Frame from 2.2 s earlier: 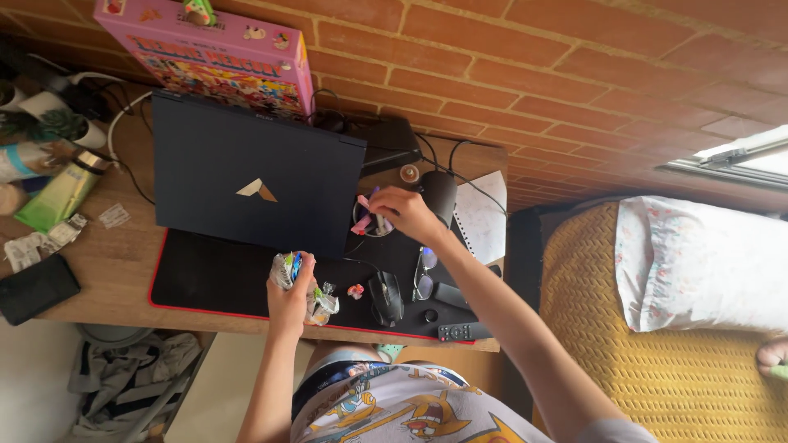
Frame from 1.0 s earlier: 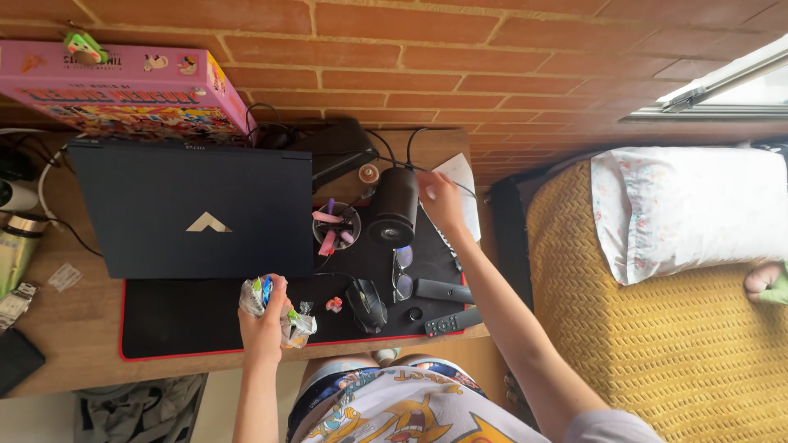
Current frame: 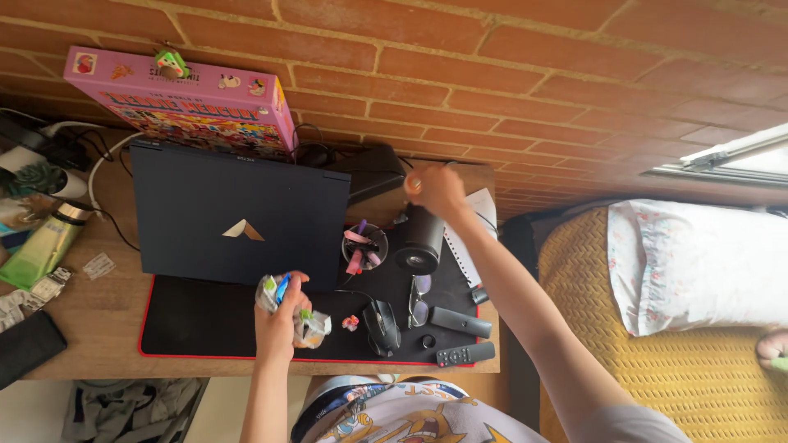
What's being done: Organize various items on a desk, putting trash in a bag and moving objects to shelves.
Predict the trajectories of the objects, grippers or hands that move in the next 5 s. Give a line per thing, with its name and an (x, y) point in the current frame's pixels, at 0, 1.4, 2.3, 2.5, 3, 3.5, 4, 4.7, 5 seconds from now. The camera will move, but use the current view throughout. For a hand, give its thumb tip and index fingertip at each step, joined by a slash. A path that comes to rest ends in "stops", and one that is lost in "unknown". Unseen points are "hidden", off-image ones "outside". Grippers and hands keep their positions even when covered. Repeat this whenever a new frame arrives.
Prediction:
bunch of crumpled wrappers: (294, 310) (277, 282) (268, 299) (267, 296) (269, 299) (261, 301) (263, 301) stops
small round brown plastic container: (414, 185) (294, 255) (283, 270) (281, 269) (282, 271) (275, 275) (277, 275) (277, 275) (283, 273)
left hand: (297, 279)/(303, 280) (270, 251)/(297, 236) (261, 264)/(286, 250) (260, 265)/(284, 250) (262, 266)/(286, 251) (254, 269)/(278, 255) (258, 269)/(281, 256) (257, 270)/(280, 256) (263, 269)/(286, 255)
right hand: (412, 200)/(412, 179) (417, 225)/(458, 199) (403, 195)/(404, 196) (405, 194)/(405, 196) (406, 196)/(404, 196) (411, 191)/(410, 192) (404, 191)/(404, 193) (408, 188)/(408, 188) (408, 182)/(407, 186)

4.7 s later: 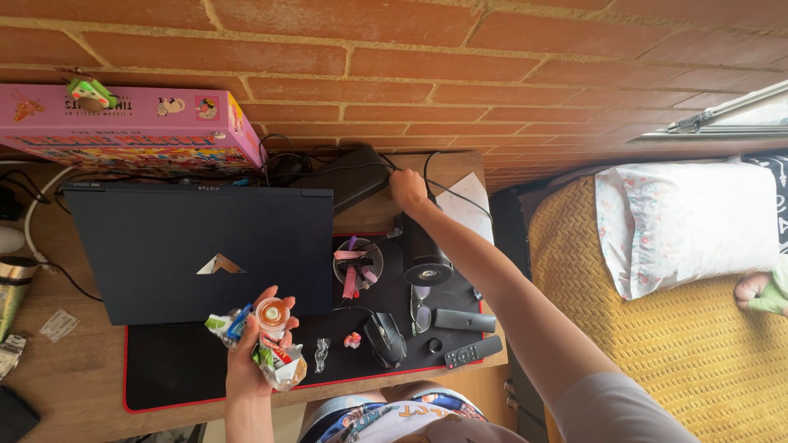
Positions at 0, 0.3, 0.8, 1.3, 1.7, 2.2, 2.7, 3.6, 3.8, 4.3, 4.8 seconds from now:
bunch of crumpled wrappers: (261, 348) (267, 346) (260, 349) (256, 351) (258, 351) (258, 351) (260, 350) (265, 347) (263, 348) (275, 343) (278, 365)
small round brown plastic container: (272, 314) (278, 311) (270, 314) (266, 317) (266, 316) (267, 316) (270, 315) (275, 312) (272, 313) (283, 308) (288, 328)
left hand: (250, 317)/(272, 292) (256, 316)/(279, 290) (248, 319)/(271, 293) (243, 324)/(267, 297) (243, 321)/(267, 294) (243, 319)/(268, 294) (245, 321)/(271, 296) (252, 318)/(277, 293) (249, 319)/(275, 293) (259, 314)/(285, 287) (266, 335)/(289, 305)
right hand: (395, 187)/(395, 186) (394, 180)/(394, 184) (392, 193)/(397, 188) (382, 194)/(390, 200) (384, 195)/(389, 203) (392, 196)/(400, 187) (392, 188)/(402, 171) (396, 183)/(396, 176) (397, 184)/(395, 174) (391, 289)/(377, 217) (355, 295)/(356, 231)

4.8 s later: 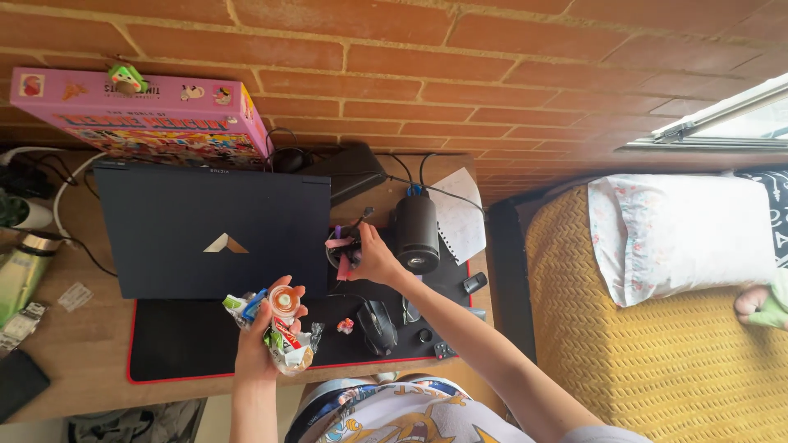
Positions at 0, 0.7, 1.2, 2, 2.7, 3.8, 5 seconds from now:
bunch of crumpled wrappers: (272, 333) (290, 325) (296, 307) (302, 313) (337, 292) (373, 295) (389, 296)
small round brown plastic container: (283, 300) (301, 294) (309, 278) (315, 284) (349, 271) hidden hidden
mesh pen cup with pens: (346, 249) (464, 160) (454, 161) stops
blue bottle cap: (416, 190) (416, 190) (416, 190) (416, 190) (455, 206) (379, 276) (395, 277)
sheet of notebook paper: (457, 214) (457, 214) (457, 214) (457, 214) (457, 214) (449, 219) (472, 243)
left hand: (263, 303)/(286, 281) (282, 293)/(303, 273) (292, 274)/(312, 262) (299, 279)/(317, 268) (339, 265)/(348, 255) (383, 283)/(374, 264) (402, 284)/(394, 264)
right hand: (349, 281)/(352, 221) (449, 170)/(483, 144) (437, 181)/(493, 150) (416, 199)/(422, 193) (465, 208)/(466, 202) (449, 246)/(469, 229) (507, 261)/(510, 265)

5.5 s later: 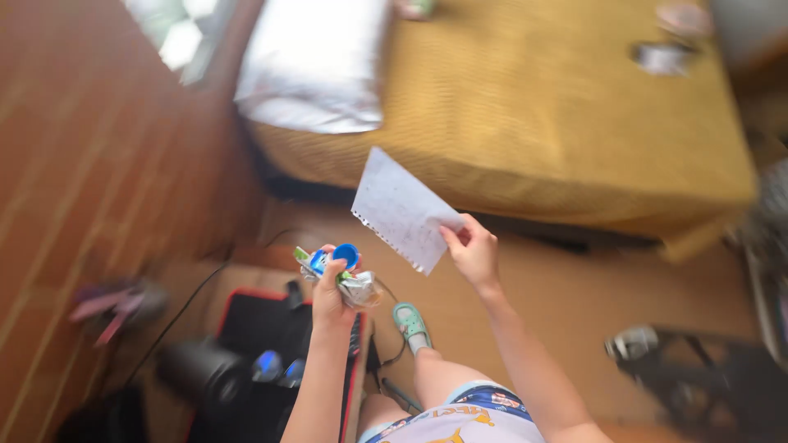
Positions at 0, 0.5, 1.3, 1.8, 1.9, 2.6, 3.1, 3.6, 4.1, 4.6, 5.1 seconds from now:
bunch of crumpled wrappers: (341, 278) (603, 214) (769, 185) outside outside outside outside outside outside outside outside
blue bottle cap: (345, 256) (562, 216) (708, 207) outside outside outside outside outside outside outside outside
sheet of notebook paper: (404, 210) (641, 237) (778, 290) outside outside outside outside outside outside outside outside
left hand: (346, 263)/(334, 251) (559, 216)/(553, 208) (703, 205)/(702, 201) outside outside outside outside outside outside outside outside
right hand: (442, 230)/(446, 225) (686, 253)/(693, 258) outside outside outside outside outside outside outside outside outside

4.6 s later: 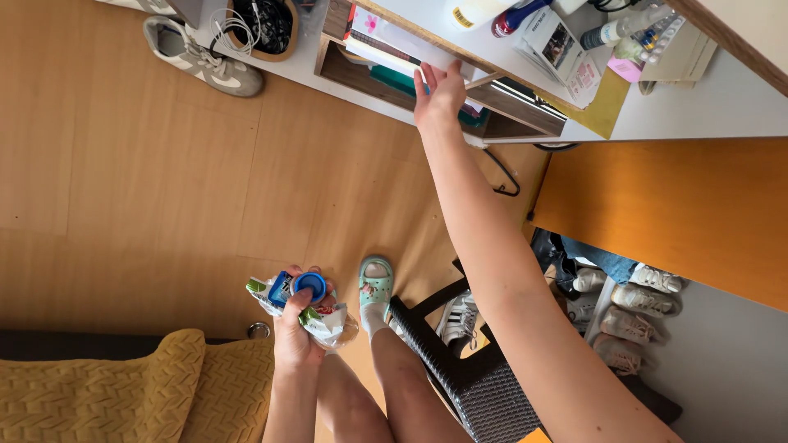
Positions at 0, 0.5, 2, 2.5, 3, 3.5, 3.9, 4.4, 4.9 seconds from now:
bunch of crumpled wrappers: (303, 310) (333, 299) hidden hidden hidden outside outside stops
blue bottle cap: (309, 288) (340, 268) hidden hidden hidden outside hidden hidden hidden
left hand: (310, 295)/(298, 276) (340, 279)/(325, 255) unknown
right hand: (456, 59)/(444, 58) (445, 102)/(433, 101) unknown

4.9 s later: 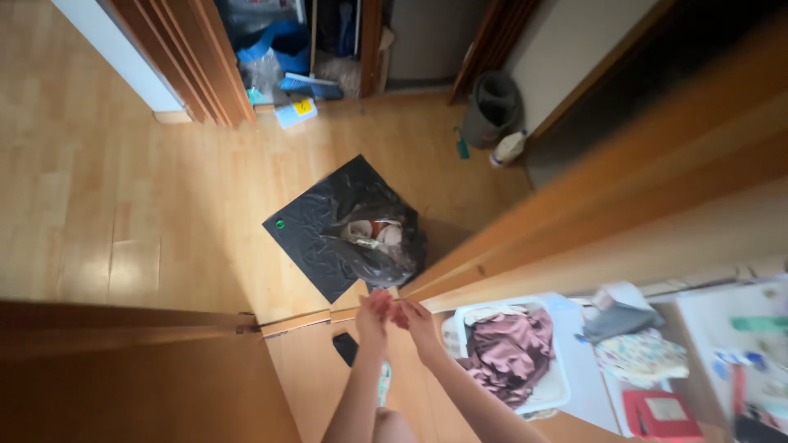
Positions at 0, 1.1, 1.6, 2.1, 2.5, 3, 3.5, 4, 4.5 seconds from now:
left hand: (363, 296)/(382, 291) outside outside outside outside outside outside outside outside
right hand: (407, 305)/(399, 309) outside outside outside outside outside outside outside outside

